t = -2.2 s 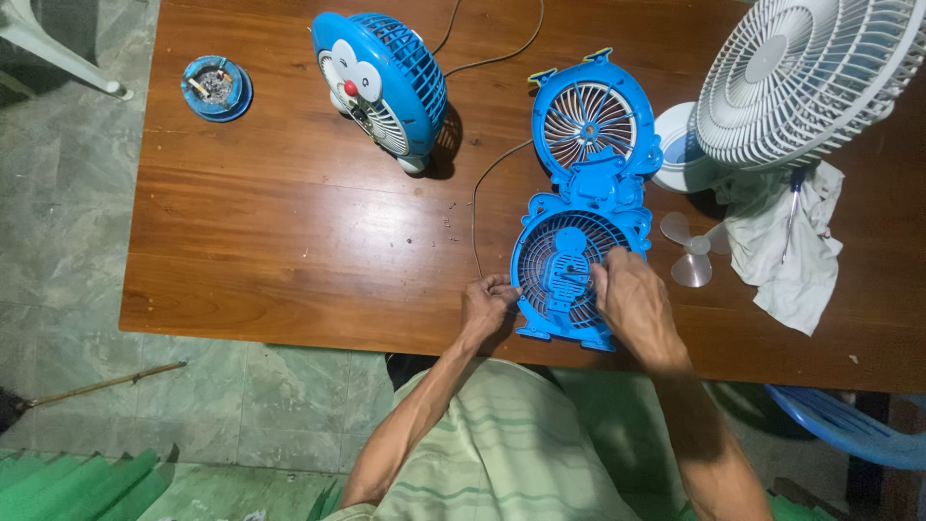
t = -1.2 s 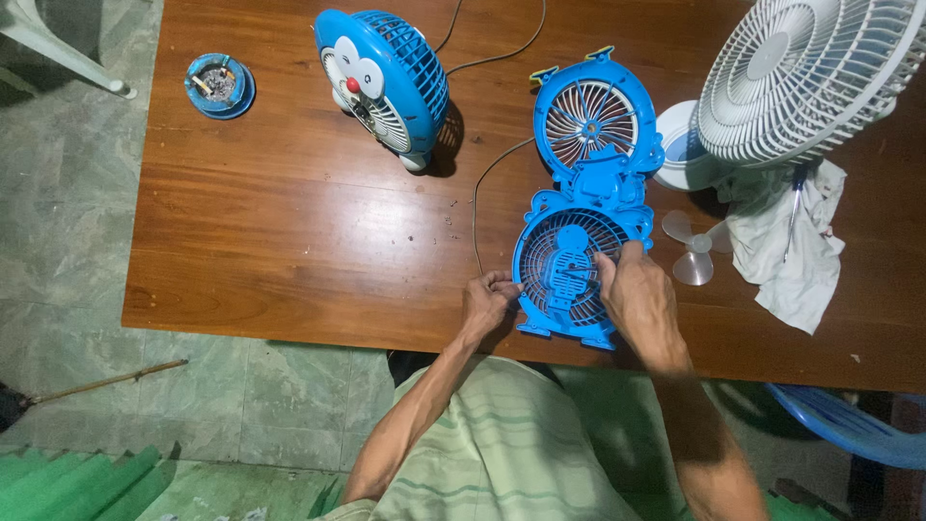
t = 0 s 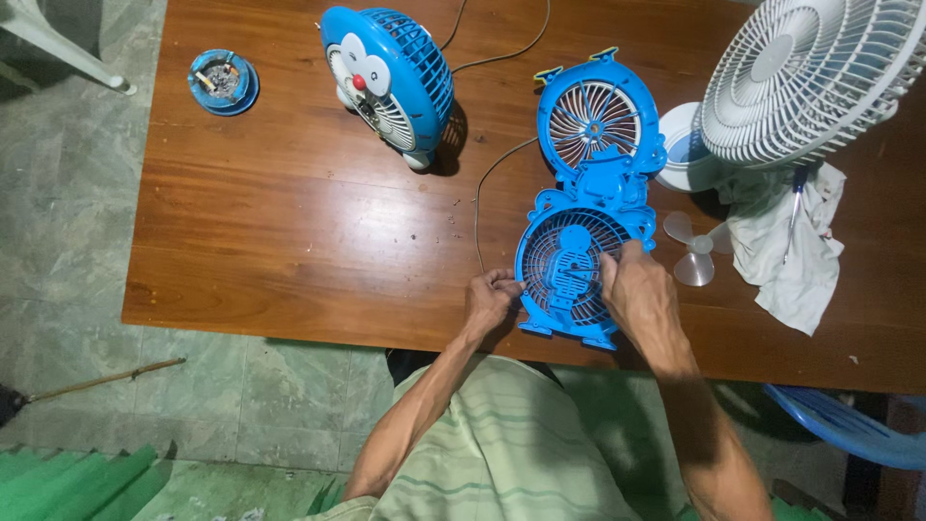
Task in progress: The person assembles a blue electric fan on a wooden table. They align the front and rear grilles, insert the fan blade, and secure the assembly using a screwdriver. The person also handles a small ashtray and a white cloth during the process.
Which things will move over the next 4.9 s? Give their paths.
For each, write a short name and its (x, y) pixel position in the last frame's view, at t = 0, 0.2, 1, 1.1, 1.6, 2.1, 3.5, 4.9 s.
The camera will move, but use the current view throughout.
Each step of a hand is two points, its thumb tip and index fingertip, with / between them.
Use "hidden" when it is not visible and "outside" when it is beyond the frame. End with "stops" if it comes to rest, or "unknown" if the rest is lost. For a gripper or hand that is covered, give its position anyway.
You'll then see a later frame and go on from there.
right hand: (602, 257)/(624, 259) (598, 266)/(606, 261) (599, 266)/(613, 265) (599, 272)/(607, 267) (595, 273)/(600, 266) (598, 272)/(606, 267) (604, 275)/(609, 263) (609, 278)/(611, 261)

